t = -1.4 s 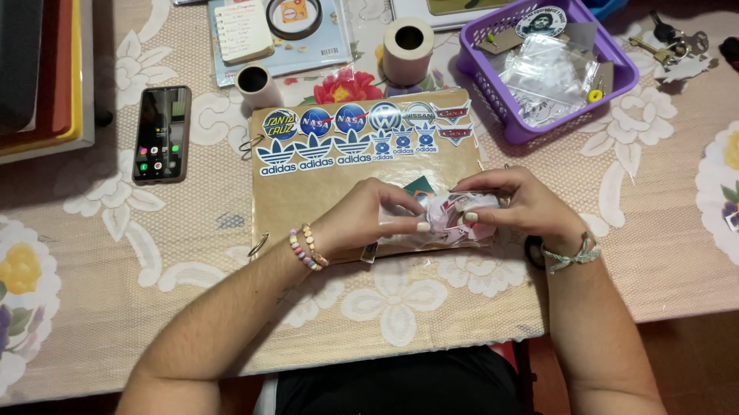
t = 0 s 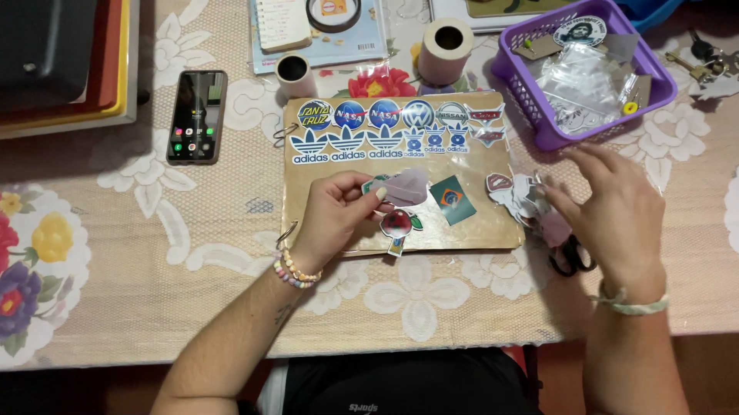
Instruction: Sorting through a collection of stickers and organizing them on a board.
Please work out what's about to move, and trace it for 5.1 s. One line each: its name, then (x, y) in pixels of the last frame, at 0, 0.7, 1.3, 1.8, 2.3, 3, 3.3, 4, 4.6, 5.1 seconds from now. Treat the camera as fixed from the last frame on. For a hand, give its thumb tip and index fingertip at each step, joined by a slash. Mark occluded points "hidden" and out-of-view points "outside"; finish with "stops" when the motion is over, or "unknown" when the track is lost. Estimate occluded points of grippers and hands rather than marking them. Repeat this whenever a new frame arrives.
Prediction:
clear plastic bag of stickers: (525, 202) (530, 202) (530, 202) (530, 202) (530, 202) (528, 192) (525, 192) (526, 189) (514, 186) (490, 187)
green and white die-cut sticker: (395, 187) (367, 191) (343, 172) (378, 197) (391, 200) (404, 220) stops
pink and white die-cut sticker: hidden (423, 200) (422, 206) (423, 211) stops
left hand: (383, 195)/(385, 186) (351, 212)/(352, 201) (334, 180)/(333, 175) (371, 207)/(371, 197) (380, 199)/(385, 197) (484, 161)/(455, 155) (478, 165)/(462, 139) (482, 153)/(479, 146) (469, 149)/(459, 134) (437, 156)/(434, 141)
right hand: (544, 187)/(565, 151) (437, 198)/(436, 188) (432, 206)/(432, 185) (403, 219)/(402, 205) (457, 207)/(443, 199) (527, 232)/(562, 170) (529, 236)/(559, 166) (544, 223)/(581, 165) (537, 216)/(571, 169) (516, 212)/(533, 167)

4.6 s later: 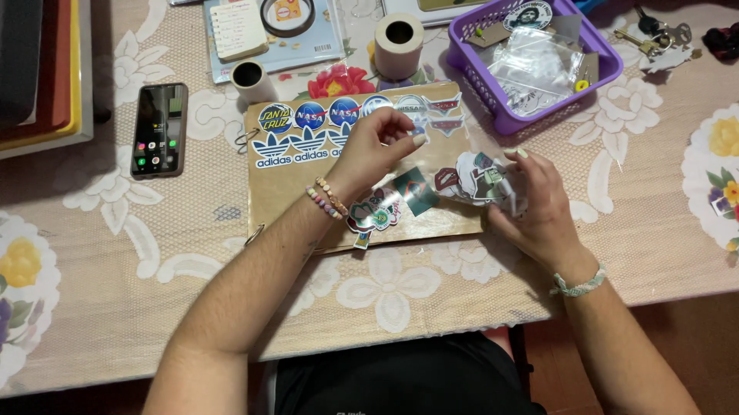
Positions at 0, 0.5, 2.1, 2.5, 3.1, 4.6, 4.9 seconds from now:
clear plastic bag of stickers: (469, 173) (444, 175) (413, 193) (403, 192) (417, 186) (425, 188) (428, 175)
left hand: (422, 140)/(412, 127) (390, 150)/(386, 135) (364, 183)/(384, 181) (367, 186)/(384, 186) (384, 175)/(397, 177) (397, 196)/(416, 182) (386, 185)/(405, 171)
right hand: (498, 201)/(520, 151) (478, 199)/(484, 153) (587, 149)/(618, 114) (419, 216)/(407, 154) (430, 209)/(425, 143) (446, 187)/(433, 154) (449, 191)/(437, 146)

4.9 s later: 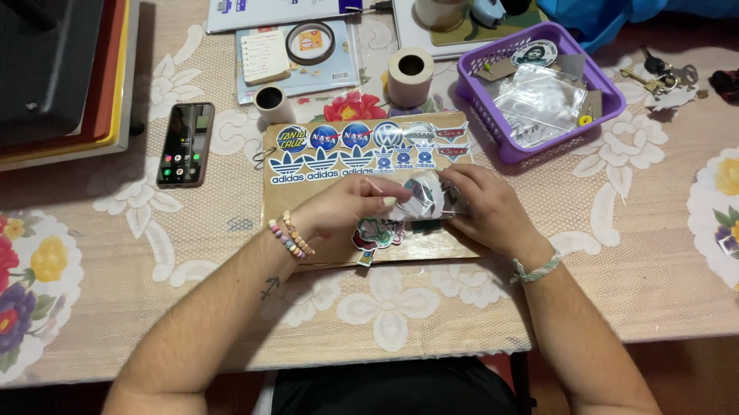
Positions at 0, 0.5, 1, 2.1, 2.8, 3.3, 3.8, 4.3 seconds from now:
clear plastic bag of stickers: (430, 197) (448, 185) (519, 194) (526, 205) stops
stack of white-backed stickers: (404, 204) (365, 179) (352, 195) (351, 209) (313, 192) (322, 201) stops
small dark green sticker: hidden (359, 171) (347, 191) hidden (374, 230) (408, 183) (423, 173) hidden
left hand: (390, 205)/(409, 192) (350, 189)/(354, 175) (336, 208)/(338, 193) (348, 214)/(354, 196) (305, 191)/(317, 183) (314, 197)/(329, 192) stops
right hand: (451, 213)/(440, 170) (472, 210)/(465, 157) (508, 222)/(528, 172) (359, 224)/(369, 188) (359, 236)/(362, 229) (412, 199)/(413, 190) (426, 185)/(427, 168) (410, 199)/(406, 190)

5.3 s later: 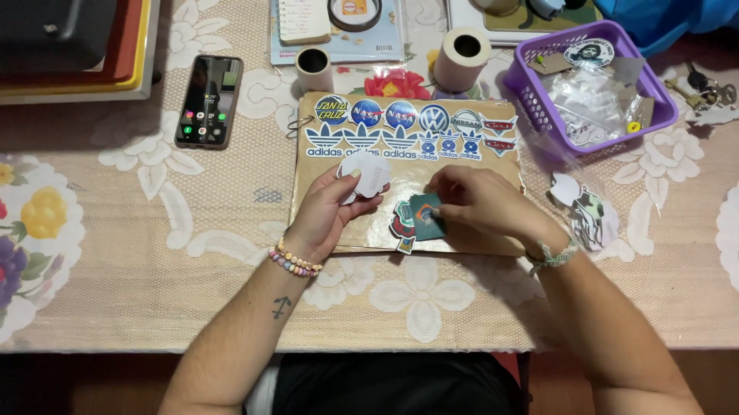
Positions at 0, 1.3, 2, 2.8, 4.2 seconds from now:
green rectangular flag sticker: (427, 216) (467, 221) hidden hidden (466, 225)
pile of colorful stickers with red cherry sticker: (405, 220) (451, 218) (466, 206) stops
stack of white-backed stickers: (364, 175) (374, 183) (380, 192) (389, 196) (390, 200)
left hand: (358, 171)/(370, 166) (374, 187)/(376, 168) (397, 202)/(388, 187) (404, 206)/(398, 194) (410, 210)/(404, 201)
right hand: (437, 213)/(433, 188) (455, 209)/(454, 177) (425, 200)/(422, 186) (422, 207)/(430, 185) (444, 208)/(445, 196)

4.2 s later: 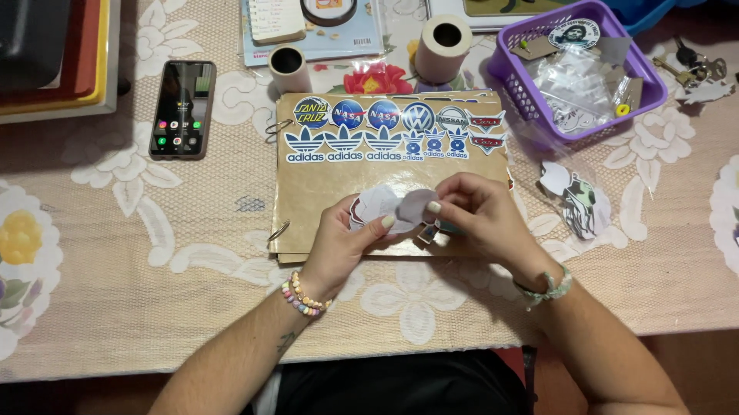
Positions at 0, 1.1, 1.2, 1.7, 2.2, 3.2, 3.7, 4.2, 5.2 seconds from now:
stack of white-backed stickers: (375, 206) (380, 208) (377, 206) (383, 212) (379, 208) (378, 209) (379, 210) (391, 221) (390, 218)
left hand: (397, 216)/(390, 206) (393, 213)/(389, 202) (388, 210)/(385, 200) (396, 218)/(392, 207) (394, 218)/(390, 208) (393, 215)/(389, 208) (396, 217)/(390, 210) (408, 233)/(402, 224) (401, 231)/(397, 222)
right hand: (433, 210)/(433, 198) (437, 208)/(438, 200) (465, 212)/(465, 210) (449, 214)/(460, 191) (431, 218)/(432, 207) (441, 217)/(443, 206) (454, 215)/(451, 214) (420, 237)/(420, 217) (414, 232)/(416, 215)

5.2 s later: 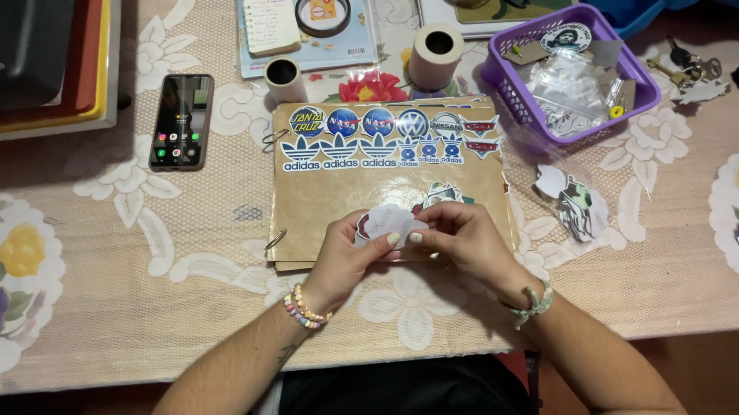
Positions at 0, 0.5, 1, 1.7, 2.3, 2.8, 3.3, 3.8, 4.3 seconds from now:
round green and white sticker: hidden hidden (396, 222) (443, 211) (443, 202) hidden hidden hidden hidden
left hand: (396, 237)/(392, 228) (390, 228)/(384, 219) (402, 241)/(396, 233) (393, 232)/(385, 223) (400, 240)/(394, 234) (398, 237)/(392, 232) (408, 247)/(400, 240) (405, 244)/(398, 237) (399, 238)/(394, 230)
right hand: (409, 237)/(411, 221) (456, 219)/(452, 206) (411, 239)/(414, 214) (462, 223)/(456, 215) (415, 242)/(417, 225) (464, 213)/(461, 205) (413, 249)/(422, 228) (450, 221)/(450, 211) (407, 253)/(414, 224)

